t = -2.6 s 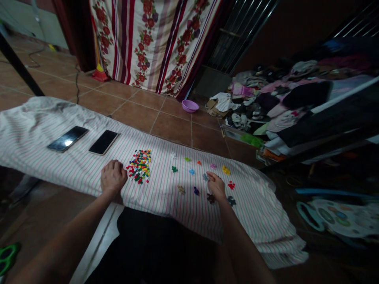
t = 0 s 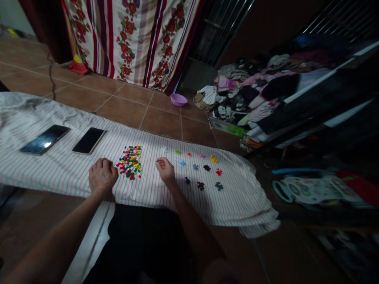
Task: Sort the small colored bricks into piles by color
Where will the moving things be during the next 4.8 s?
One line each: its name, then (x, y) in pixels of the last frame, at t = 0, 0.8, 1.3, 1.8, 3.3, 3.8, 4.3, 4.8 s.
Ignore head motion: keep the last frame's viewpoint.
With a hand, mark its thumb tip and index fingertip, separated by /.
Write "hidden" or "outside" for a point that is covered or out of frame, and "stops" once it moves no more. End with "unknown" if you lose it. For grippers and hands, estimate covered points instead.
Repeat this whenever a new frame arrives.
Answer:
small dark gray brick: (157, 161) (219, 188) hidden hidden hidden hidden hidden hidden
small brown brick: hidden hidden hidden hidden hidden (132, 153) (147, 160) (206, 180)
right hand: (157, 163)/(156, 161) (222, 192)/(222, 188) (224, 189)/(222, 186) (215, 182)/(213, 180) (134, 153)/(130, 154) (134, 154)/(131, 154) (148, 163)/(147, 160) (209, 182)/(207, 178)

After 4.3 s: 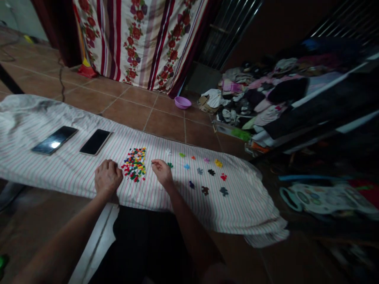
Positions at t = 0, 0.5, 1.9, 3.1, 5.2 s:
small brown brick: (152, 163) (211, 184) hidden hidden hidden
right hand: (153, 165)/(151, 163) (214, 187)/(212, 183) (206, 180)/(204, 176) (143, 156)/(139, 154) (168, 167)/(166, 167)

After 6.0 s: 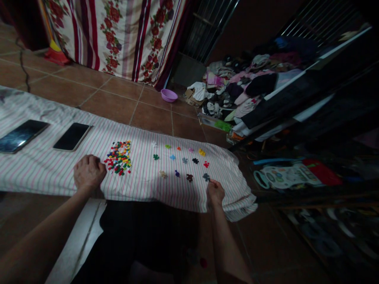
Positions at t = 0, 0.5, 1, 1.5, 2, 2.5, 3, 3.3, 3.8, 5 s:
small dark gray brick: hidden hidden hidden hidden hidden hidden hidden hidden (120, 147) (181, 167)
right hand: (211, 184)/(209, 181) (210, 183)/(210, 181) (189, 166)/(188, 163) (136, 164)/(130, 160) (115, 162)/(115, 153) (126, 154)/(122, 153) (120, 151)/(116, 151) (118, 151)/(115, 150) (121, 148)/(117, 149) (183, 170)/(181, 167)

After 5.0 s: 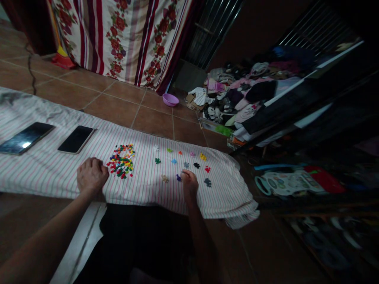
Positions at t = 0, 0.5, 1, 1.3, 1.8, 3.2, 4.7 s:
small dark gray brick: (182, 172) (208, 185) (209, 185) hidden hidden hidden hidden
right hand: (185, 175)/(183, 172) (210, 189)/(208, 186) (208, 188)/(209, 187) (209, 188)/(208, 186) (206, 190)/(205, 187) (123, 158)/(117, 158) (121, 155)/(117, 155)

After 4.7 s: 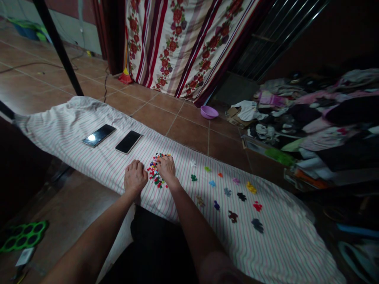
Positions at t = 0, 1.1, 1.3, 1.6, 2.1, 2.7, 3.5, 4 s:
small black brick: hidden hidden (154, 162) (164, 165) (223, 186) (243, 200) hidden hidden
right hand: (159, 163)/(156, 162) (154, 163)/(154, 164) (155, 163)/(154, 162) (165, 168)/(163, 167) (226, 191)/(222, 186) (243, 204)/(242, 199) (232, 192)/(230, 188) (183, 182)/(177, 179)

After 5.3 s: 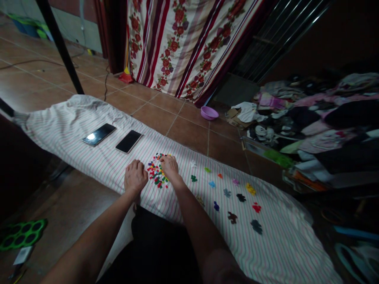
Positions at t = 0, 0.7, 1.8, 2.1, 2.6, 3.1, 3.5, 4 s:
small dark gray brick: (161, 159) (167, 164) (201, 196) (243, 222) (252, 228) (257, 224) hidden hidden
right hand: (162, 162)/(159, 162) (166, 165)/(167, 162) (203, 197)/(203, 195) (245, 225)/(243, 223) (255, 235)/(250, 229) (260, 227)/(258, 221) (256, 227)/(250, 219) (264, 223)/(260, 216)

